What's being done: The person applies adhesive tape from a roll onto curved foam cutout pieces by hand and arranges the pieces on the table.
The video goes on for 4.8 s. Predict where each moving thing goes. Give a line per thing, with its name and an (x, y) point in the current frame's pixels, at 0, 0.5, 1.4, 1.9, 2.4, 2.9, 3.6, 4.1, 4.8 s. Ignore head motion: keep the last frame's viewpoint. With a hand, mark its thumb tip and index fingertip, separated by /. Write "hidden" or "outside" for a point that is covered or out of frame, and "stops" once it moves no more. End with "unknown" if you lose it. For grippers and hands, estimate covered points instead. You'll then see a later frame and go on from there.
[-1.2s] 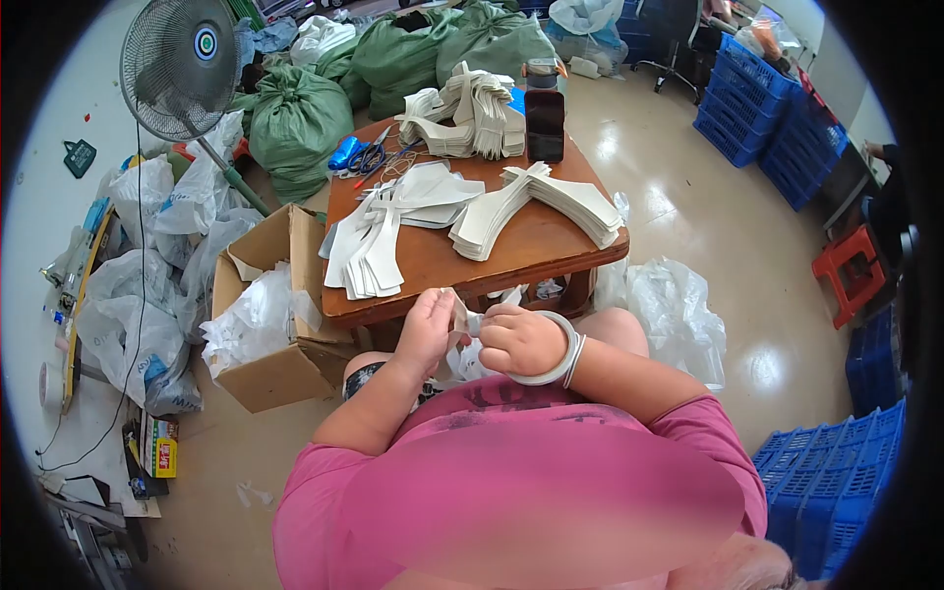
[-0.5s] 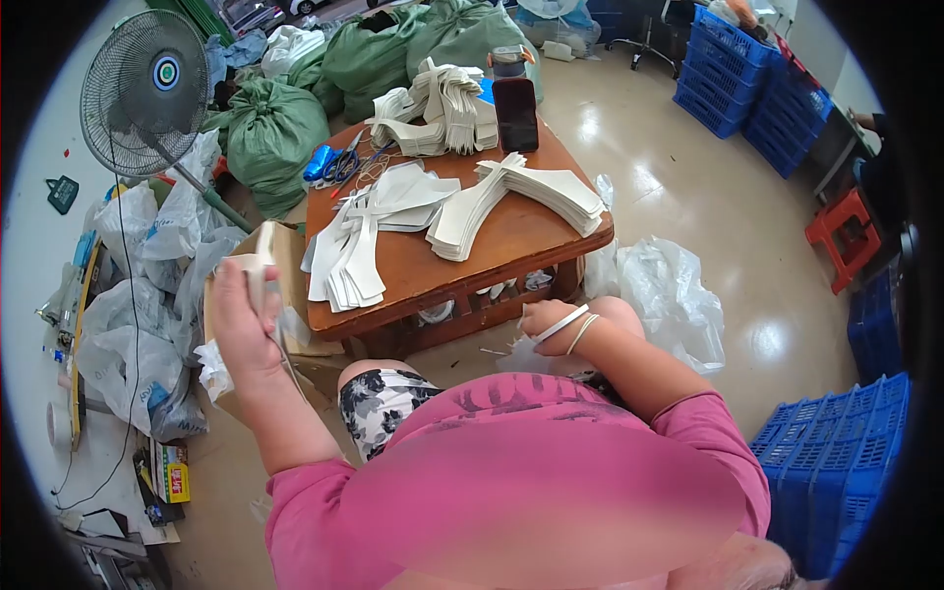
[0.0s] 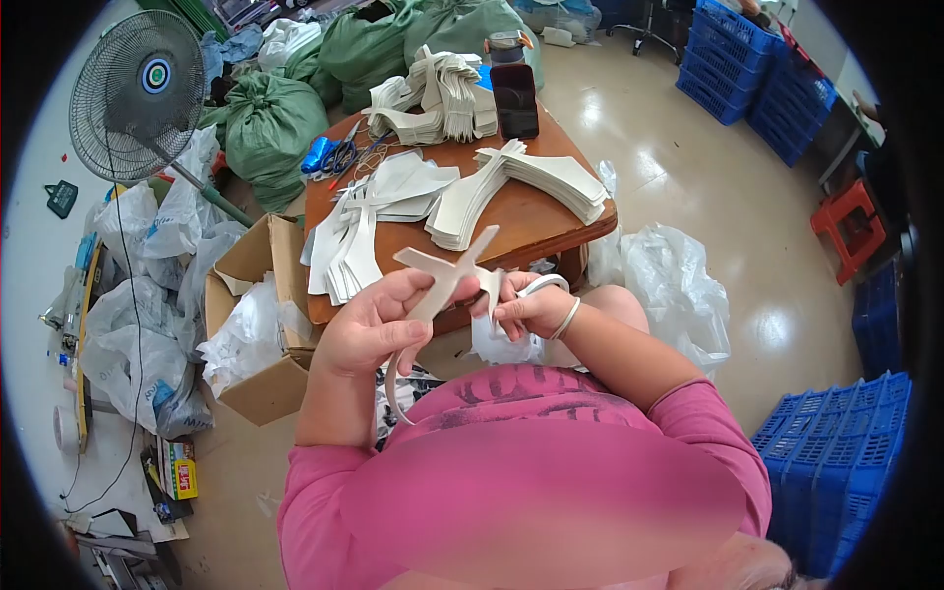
cream curved foam cutout: (447, 276) (454, 241) (507, 157) (493, 160) stops
cream curved foam cutout: hidden hidden hidden (355, 231) (345, 229) (472, 318) (489, 303) stops
bunch of translucent white backing film: (504, 339) (538, 320) (591, 257) (516, 284) (473, 335) (474, 351) (488, 344) stops
thin white tape roll: (543, 286) (620, 276) (635, 201) (571, 303) (563, 319) (542, 339) (557, 344) (561, 355) (551, 335)
left hand: (416, 327)/(447, 274) (413, 259)/(421, 261) (478, 168)/(468, 172) (348, 216)/(336, 229) (332, 193)/(335, 182) (461, 315)/(475, 298) (478, 308)/(481, 298) (474, 332)/(484, 316) (476, 316)/(475, 306)
right hand: (498, 312)/(515, 304) (570, 265)/(590, 268) (590, 180)/(605, 183) (522, 316)/(529, 304) (515, 330)/(515, 323) (483, 339)/(478, 332) (503, 320)/(491, 311) (503, 322)/(496, 309) (498, 310)/(496, 302)

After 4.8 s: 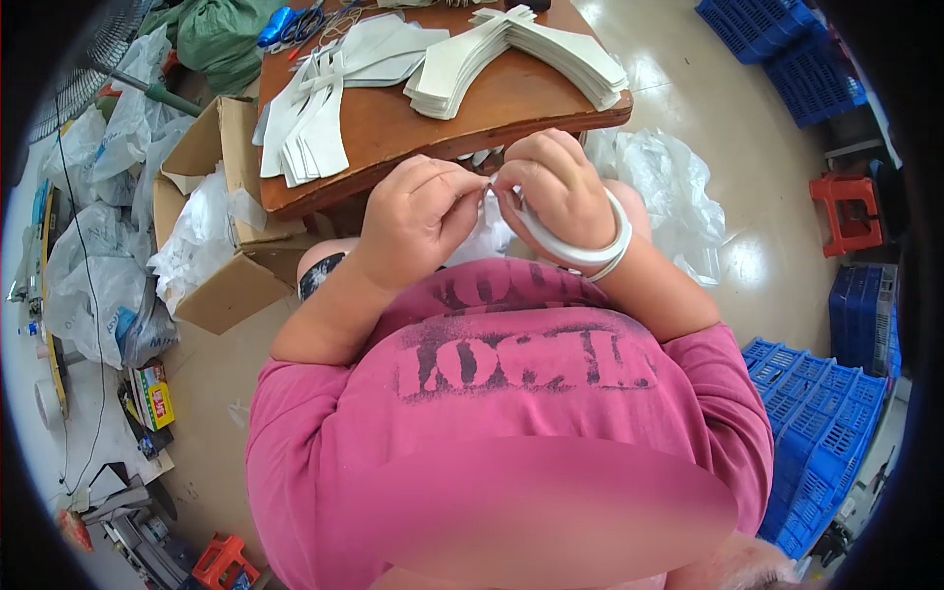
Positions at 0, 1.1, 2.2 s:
cream curved foam cutout: (487, 187) (465, 164) (326, 108)
bunch of translucent white backing film: (487, 236) (482, 234) (491, 210)
thin white tape roll: (575, 233) (556, 227) (590, 203)
left hand: (475, 197)/(476, 184) (461, 170)/(461, 163) (202, 113)/(214, 110)
right hand: (505, 191)/(507, 181) (483, 186)/(483, 170) (554, 195)/(542, 191)

